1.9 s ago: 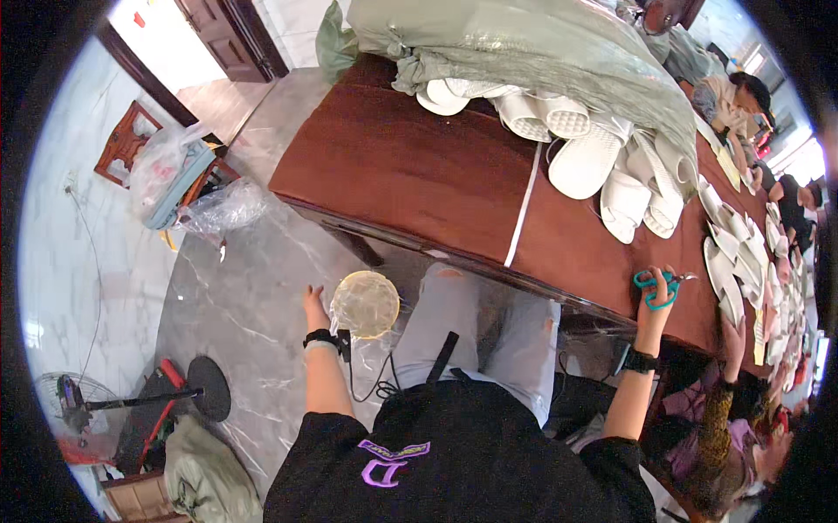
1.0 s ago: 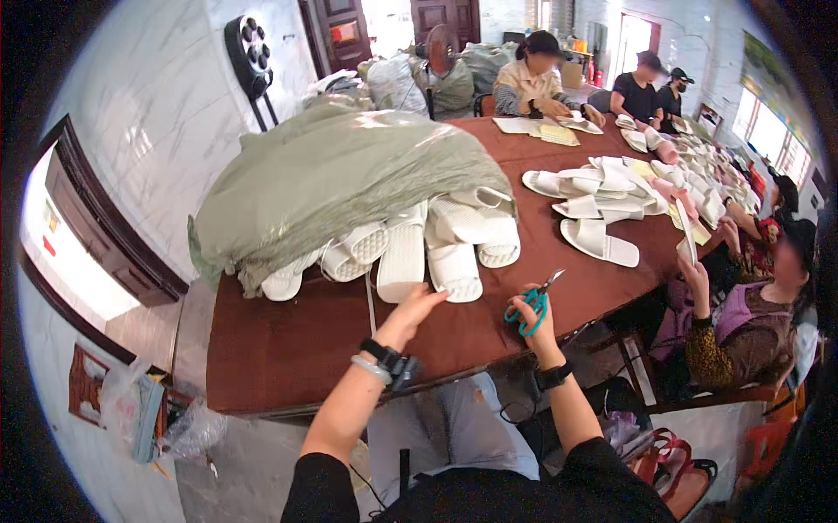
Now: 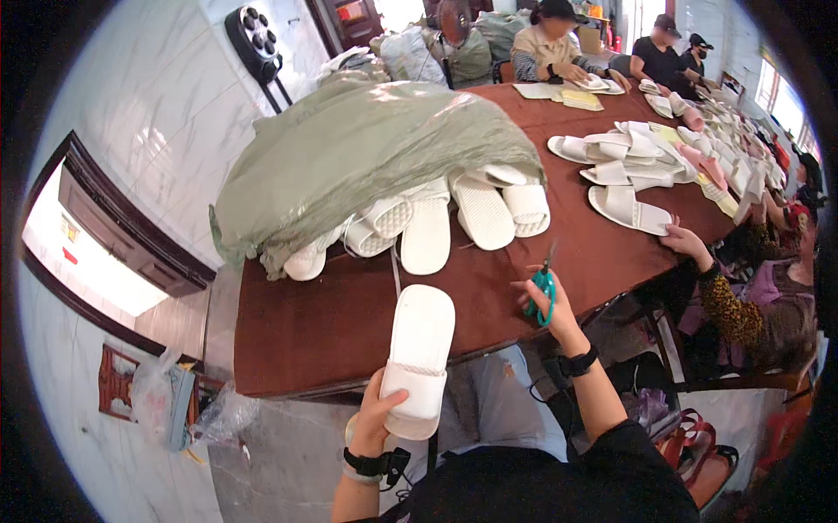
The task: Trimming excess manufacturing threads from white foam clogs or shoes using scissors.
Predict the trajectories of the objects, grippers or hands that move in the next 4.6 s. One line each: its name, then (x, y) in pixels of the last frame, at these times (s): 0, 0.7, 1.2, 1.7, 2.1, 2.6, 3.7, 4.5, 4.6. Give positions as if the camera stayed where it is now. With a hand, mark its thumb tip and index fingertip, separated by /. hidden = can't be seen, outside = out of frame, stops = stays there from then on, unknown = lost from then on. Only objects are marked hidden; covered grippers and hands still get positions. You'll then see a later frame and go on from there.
teal-handled scissors: (543, 288) (530, 315) (467, 394) (478, 392) (479, 388) (479, 384) (478, 382) (527, 320) (525, 320)
white foam slipper: (418, 373) (417, 367) (403, 353) (409, 361) (409, 363) (410, 363) (410, 362) (418, 370) (419, 371)
white foam slipper: (423, 329) (435, 329) (451, 320) (461, 332) (461, 333) (463, 333) (464, 331) (469, 352) (470, 353)
thin white string: hidden hidden (419, 303) (437, 312) (436, 316) (435, 316) (435, 314) (498, 330) (499, 331)
left hand: (408, 390)/(403, 366) (423, 403)/(405, 375) (410, 389)/(414, 363) (420, 398)/(431, 374) (417, 400)/(431, 375) (419, 399)/(430, 375) (419, 399)/(430, 377) (415, 397)/(404, 360) (414, 397)/(403, 360)
right hand: (529, 283)/(530, 270) (513, 320)/(513, 293) (464, 390)/(445, 400) (468, 395)/(460, 403) (469, 394)/(462, 396) (466, 397)/(461, 392) (472, 397)/(468, 390) (504, 329)/(519, 304) (506, 326)/(523, 300)

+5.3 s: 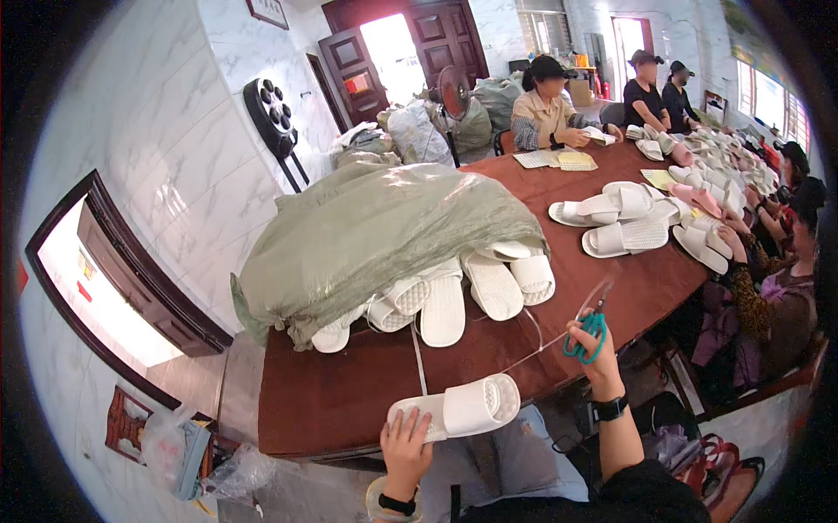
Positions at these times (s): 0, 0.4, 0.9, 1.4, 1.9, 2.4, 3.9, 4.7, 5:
teal-handled scissors: (589, 331) (624, 327) (579, 326) (593, 338) (642, 372) (541, 410) (571, 304) (582, 287) (586, 281)
white foam slipper: (436, 414) (431, 399) (437, 389) (442, 416) (472, 375) (470, 378) (470, 378) (535, 345) (555, 334)
white foam slipper: (481, 404) (500, 378) (519, 398) (537, 417) (555, 435) stops
thin white string: (557, 339) (586, 330) (598, 305) (585, 315) (637, 348) (484, 438) hidden hidden hidden
left hand: (426, 438)/(428, 415) (408, 426)/(403, 408) (441, 426)/(421, 408) (425, 430)/(425, 420) (455, 389)/(425, 364) (473, 450)/(480, 448) (365, 455)/(348, 439) (506, 370)/(512, 344) (539, 400)/(519, 337)
right hand: (575, 330)/(584, 314) (619, 315)/(623, 309) (573, 312)/(586, 310) (574, 334)/(585, 320) (630, 364)/(642, 346) (512, 422)/(520, 394) (574, 308)/(572, 297) (602, 299)/(603, 288) (617, 387)/(615, 387)

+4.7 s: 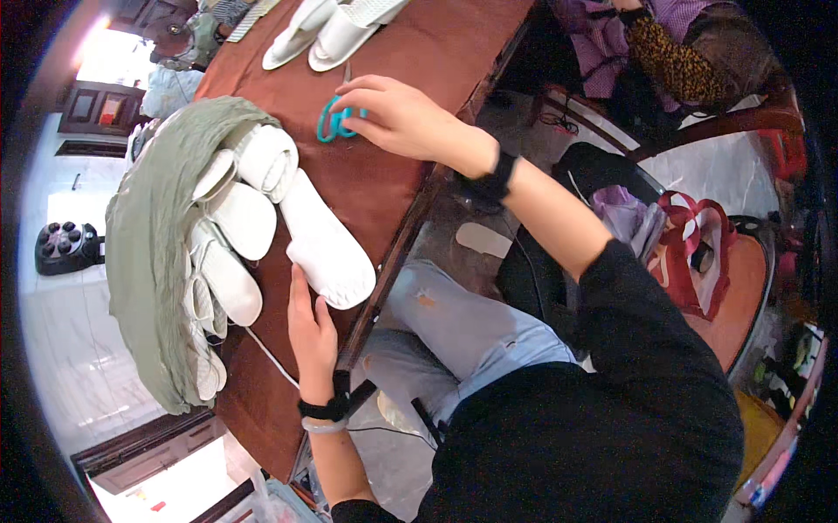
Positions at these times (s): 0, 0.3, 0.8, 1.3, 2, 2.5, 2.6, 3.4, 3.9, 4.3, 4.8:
white foam slipper: (323, 245) (333, 214) (333, 214) (333, 214) (333, 214) (333, 214) (333, 214) (317, 307) (314, 364) (314, 426) (332, 451)
white foam slipper: (483, 239) (483, 239) (483, 239) (483, 239) (483, 239) (485, 244) (473, 235) (512, 183) (339, 270) (362, 336) (372, 395)
left hand: (319, 298)/(299, 266) (390, 290)/(303, 248) (382, 275)/(300, 242) (390, 239)/(355, 180) (373, 244)/(337, 200) (376, 281)/(312, 245) (378, 284)/(307, 251) (350, 351)/(291, 316) (346, 386)/(288, 372) (354, 439)/(295, 420) (366, 454)/(312, 442)
right hand: (352, 123)/(340, 109) (497, 183)/(495, 185) (483, 226)/(478, 230) (467, 255)/(458, 251) (467, 245)/(460, 245) (466, 251)/(459, 249) (458, 247)/(452, 246) (552, 224)/(542, 203) (366, 216)/(356, 210) (342, 277)/(339, 274) (360, 362)/(355, 344)

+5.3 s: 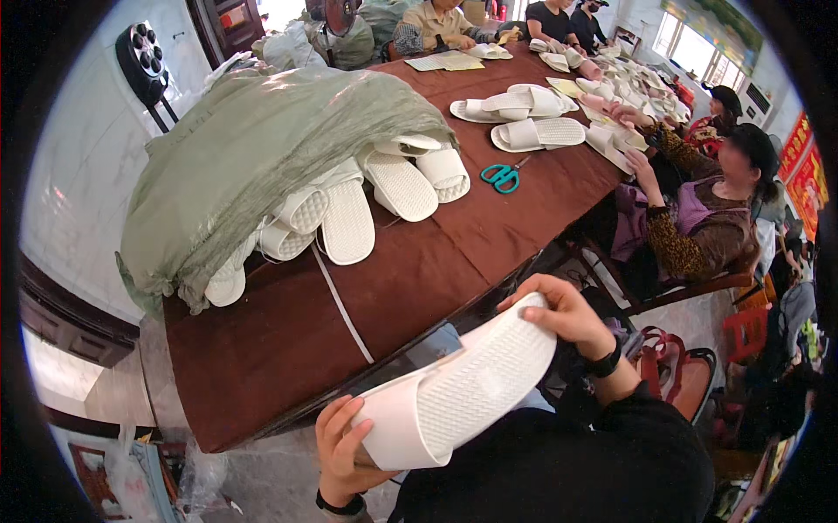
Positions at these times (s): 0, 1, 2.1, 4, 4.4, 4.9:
teal-handled scissors: (503, 175) (503, 175) (499, 181) (437, 294) (467, 369) (475, 347)
white foam slipper: (409, 420) (418, 231) (513, 80) stops
white foam slipper: (484, 373) (472, 254) (529, 79) stops
nested pair of white foam slippers: (401, 186) (401, 186) (398, 191) (370, 378) (373, 365) (360, 374)
left hand: (409, 452)/(362, 419) (405, 402)/(348, 358) (401, 194)/(372, 200) (387, 409)/(357, 394) (387, 407)/(357, 393) (349, 420)/(337, 404)
right hand: (520, 315)/(509, 305) (532, 247)/(501, 235) (488, 186)/(492, 179) (425, 313)/(414, 283) (503, 370)/(441, 359) (502, 305)/(441, 361)

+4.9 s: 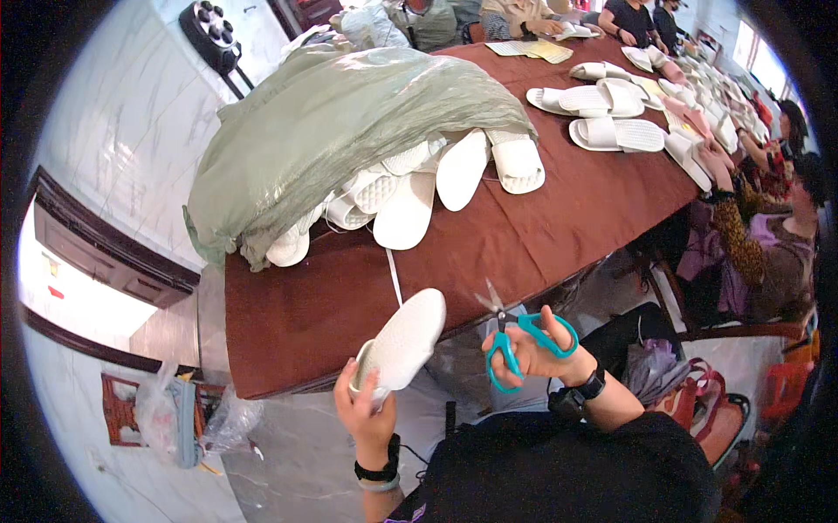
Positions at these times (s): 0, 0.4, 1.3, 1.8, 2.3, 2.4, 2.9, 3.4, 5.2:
teal-handled scissors: (519, 340) (505, 354) (490, 327) (484, 341) (601, 270) (579, 277) (478, 338) (481, 358) (552, 232)
nested pair of white foam slippers: (402, 345) (365, 356) (371, 347) (378, 335) (283, 378) (288, 379) (393, 337) (398, 329) hidden
thin white string: (389, 285) (381, 299) (400, 306) (425, 350) (537, 234) (529, 237) (434, 286) (338, 334) hidden
left hand: (384, 387)/(375, 370) (374, 399)/(344, 367) (382, 386)/(359, 361) (393, 366)/(370, 351) (298, 397)/(283, 384) (309, 397)/(296, 384) (392, 389)/(407, 368) (411, 369)/(400, 338) (332, 440)/(332, 435)
right hand: (553, 303)/(484, 348) (536, 325)/(468, 378) (474, 359)/(462, 330) (458, 354)/(474, 329) (574, 263)/(588, 252) (549, 279)/(565, 263) (456, 364)/(461, 343) (460, 387)/(460, 354) (549, 217)/(544, 201)

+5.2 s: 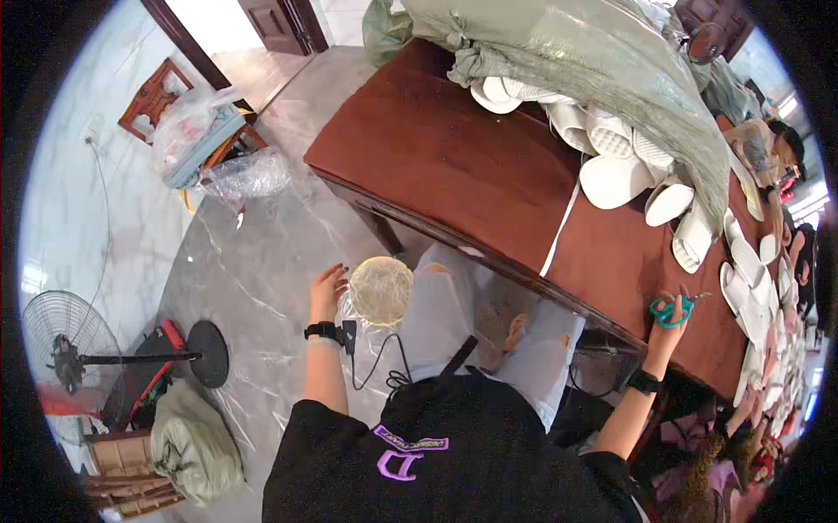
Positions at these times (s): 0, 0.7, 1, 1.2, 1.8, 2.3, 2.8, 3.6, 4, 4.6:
teal-handled scissors: (673, 309) (667, 306) (669, 311) (665, 302) (668, 302) (666, 305) (666, 317) (619, 208) (712, 254) (728, 326)
white foam slipper: (669, 204) (669, 204) (669, 204) (669, 204) (658, 202) (545, 126) (611, 293) (539, 219) (545, 216) (583, 242)
thin white string: hidden hidden hidden hidden hidden (663, 238) (663, 238) (663, 238) (674, 236) (703, 304)
left hand: (339, 270)/(342, 265) (340, 212)/(330, 200) (562, 196)/(559, 165) (627, 214)/(620, 185) (601, 197)/(604, 192) (441, 158)/(470, 151) (527, 289)/(543, 276) (456, 236)/(483, 220) (472, 245)/(493, 221) (513, 249)/(531, 243)
right hand: (679, 297)/(682, 284) (672, 297)/(675, 284) (671, 299)/(676, 288) (668, 293)/(671, 280) (672, 295)/(674, 282) (669, 294)/(672, 283) (665, 315)/(666, 287) (616, 210)/(630, 199) (710, 237)/(719, 236) (725, 305)/(738, 306)

